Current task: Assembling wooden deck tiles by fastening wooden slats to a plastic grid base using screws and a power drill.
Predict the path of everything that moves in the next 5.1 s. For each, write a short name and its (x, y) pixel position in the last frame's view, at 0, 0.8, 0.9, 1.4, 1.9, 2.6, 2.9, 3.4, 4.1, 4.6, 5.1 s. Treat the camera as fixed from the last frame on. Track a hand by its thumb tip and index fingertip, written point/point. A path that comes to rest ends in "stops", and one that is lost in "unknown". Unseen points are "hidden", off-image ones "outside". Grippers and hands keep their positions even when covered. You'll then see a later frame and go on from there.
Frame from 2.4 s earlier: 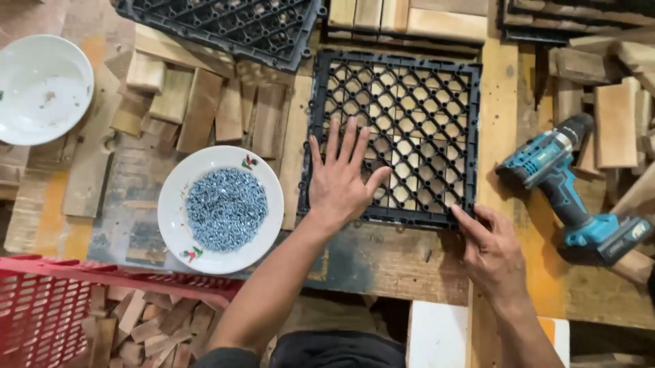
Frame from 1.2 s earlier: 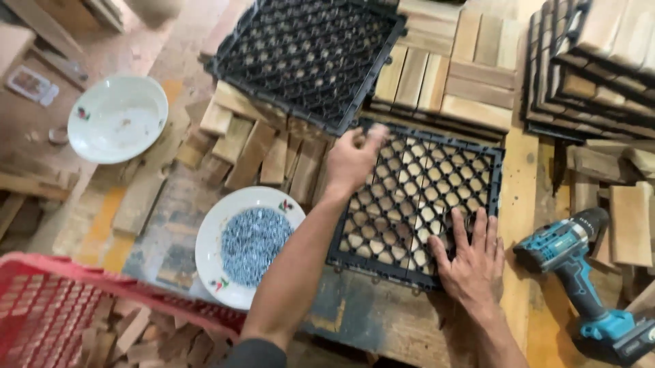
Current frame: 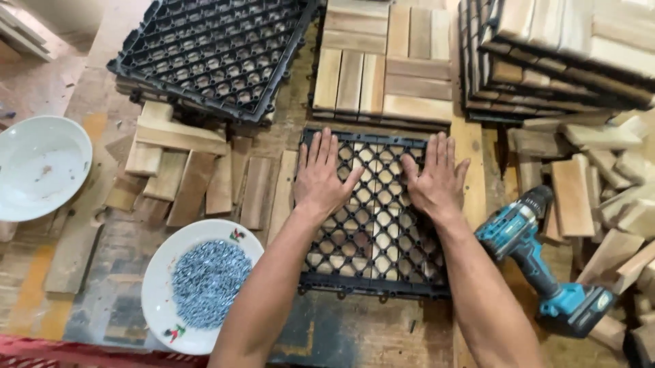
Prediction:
left hand: (364, 169)/(336, 139) (367, 131)/(353, 133) (368, 132)/(351, 134) (373, 132)/(348, 130) (376, 138)/(349, 138) (370, 196)/(341, 158) (366, 197)/(336, 161) (374, 211)/(342, 175) (376, 206)/(344, 171) (373, 214)/(341, 176) (376, 215)/(342, 175)
right hand: (402, 159)/(431, 138) (419, 142)/(428, 144) (420, 142)/(429, 145) (421, 143)/(437, 148) (400, 184)/(428, 157) (405, 188)/(434, 159) (391, 230)/(422, 195) (397, 227)/(424, 195) (401, 141)/(432, 113) (391, 219)/(419, 179) (398, 216)/(419, 182)

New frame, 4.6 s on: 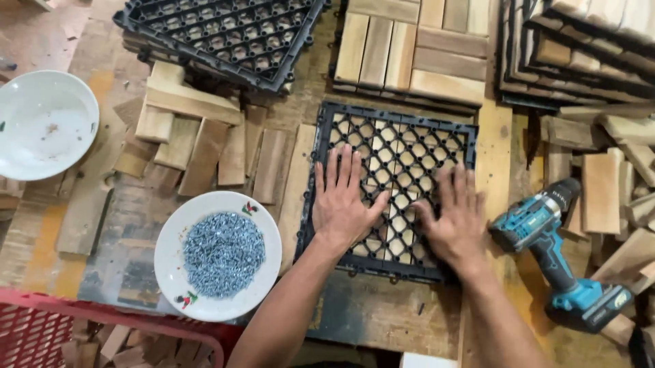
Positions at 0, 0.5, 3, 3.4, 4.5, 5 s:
teal and black cordless drill: (548, 248) (548, 248) hidden hidden (424, 110) (410, 71)
small silver screw: hidden hidden (332, 271) (352, 282) (316, 127) hidden
left hand: (389, 195)/(358, 153) (392, 197)/(359, 153) (315, 261)/(327, 259) (337, 270)/(347, 271) (370, 148)/(317, 120) (375, 146)/(319, 121)

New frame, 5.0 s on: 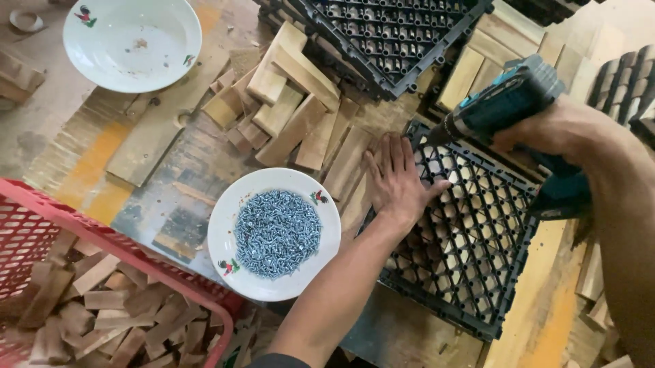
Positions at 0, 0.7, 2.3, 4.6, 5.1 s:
teal and black cordless drill: (517, 123) (571, 259) (489, 306) hidden (473, 359)
small silver screw: hidden hidden (388, 231) (375, 253) (412, 262)
left hand: (452, 178)/(402, 135) (326, 215)/(313, 188) (381, 218)/(390, 225) (355, 231)/(364, 238) (403, 245)/(411, 250)
right hand: (498, 143)/(499, 128) (542, 248)/(549, 239) (490, 306)/(485, 317) unknown

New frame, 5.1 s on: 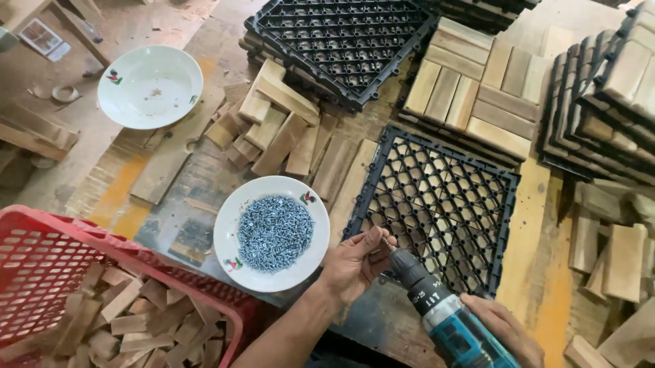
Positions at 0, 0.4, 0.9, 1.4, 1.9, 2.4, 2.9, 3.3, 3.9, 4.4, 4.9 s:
teal and black cordless drill: (450, 327) (521, 294) (507, 171) (494, 137) (495, 109) (491, 121) (524, 161) (543, 262) (519, 300) (531, 305) (542, 202)
small silver screw: (387, 244) (426, 210) (416, 146) hidden hidden hidden hidden hidden hidden hidden hidden
small silver screw: hidden hidden hidden hidden hidden hidden hidden hidden (420, 214) (426, 223) (443, 159)
left hand: (376, 230)/(385, 234) (412, 211)/(426, 211) (441, 195)/(401, 152) (442, 194)/(401, 152) (443, 193)/(402, 152) (438, 194)/(406, 158) (293, 236)/(290, 230) (299, 209)/(301, 209) (407, 209)/(414, 210) (421, 213)/(428, 217) (448, 213)/(434, 217)
right hand: (453, 347)/(465, 290) (529, 279)/(504, 287) (476, 152)/(488, 160) (461, 136)/(476, 134) (457, 122)/(474, 112) (456, 133)/(463, 125) (490, 152)/(503, 153) (520, 249)/(522, 242) (492, 294)/(498, 310) (520, 279)/(523, 279) (509, 189)/(521, 192)

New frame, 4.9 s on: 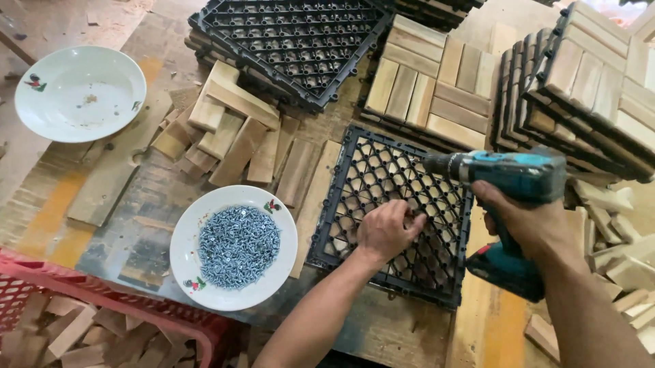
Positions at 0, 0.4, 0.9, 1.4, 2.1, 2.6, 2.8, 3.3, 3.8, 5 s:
teal and black cordless drill: (507, 199) (485, 156) (474, 123) (478, 157) (494, 231) (518, 250) (528, 240) (524, 172) (499, 134) (531, 306)
small silver screw: (413, 160) (403, 151) hidden hidden hidden hidden hidden hidden hidden hidden
small silver screw: hidden hidden hidden hidden hidden (424, 187) (429, 191) (430, 153) hidden hidden
left hand: (421, 212)/(407, 216) (423, 214)/(406, 216) (384, 196)/(395, 191) (388, 184)/(392, 182) (399, 165)/(404, 175) (422, 173)/(421, 185) (426, 180)/(427, 191) (436, 201)/(411, 194) (417, 185)/(414, 186) (439, 203)/(440, 192)
right hand: (477, 189)/(487, 190) (450, 154)/(461, 157) (443, 135)/(455, 136) (448, 162)/(461, 150) (478, 234)/(483, 245) (493, 253)/(503, 240) (501, 254)/(518, 226) (488, 164)/(508, 177) (468, 147)/(487, 149) (503, 297)/(504, 318)

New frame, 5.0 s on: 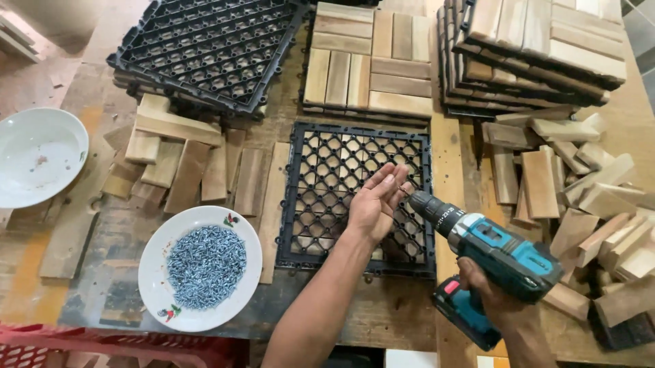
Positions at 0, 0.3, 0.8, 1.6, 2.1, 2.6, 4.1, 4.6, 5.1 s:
teal and black cordless drill: (491, 261) (497, 264) (496, 268) (513, 159) (477, 144) (466, 131) (518, 257) stops
small silver screw: (402, 191) (410, 192) (414, 190) (425, 145) hidden hidden hidden hidden hidden
left hand: (392, 178)/(393, 168) (404, 178)/(402, 167) (408, 177)/(406, 165) (448, 196)/(398, 150) (448, 199)/(398, 151) (449, 199)/(399, 149) (438, 269)/(405, 211) (437, 264)/(404, 204) (371, 220)/(338, 173)
right hand: (463, 258)/(468, 278) (472, 257)/(478, 273) (464, 273)/(473, 272) (481, 156)/(497, 163) (452, 162)/(471, 138) (447, 160)/(455, 134) (429, 132)/(473, 106) (460, 124)/(496, 93) (399, 174)/(420, 151)

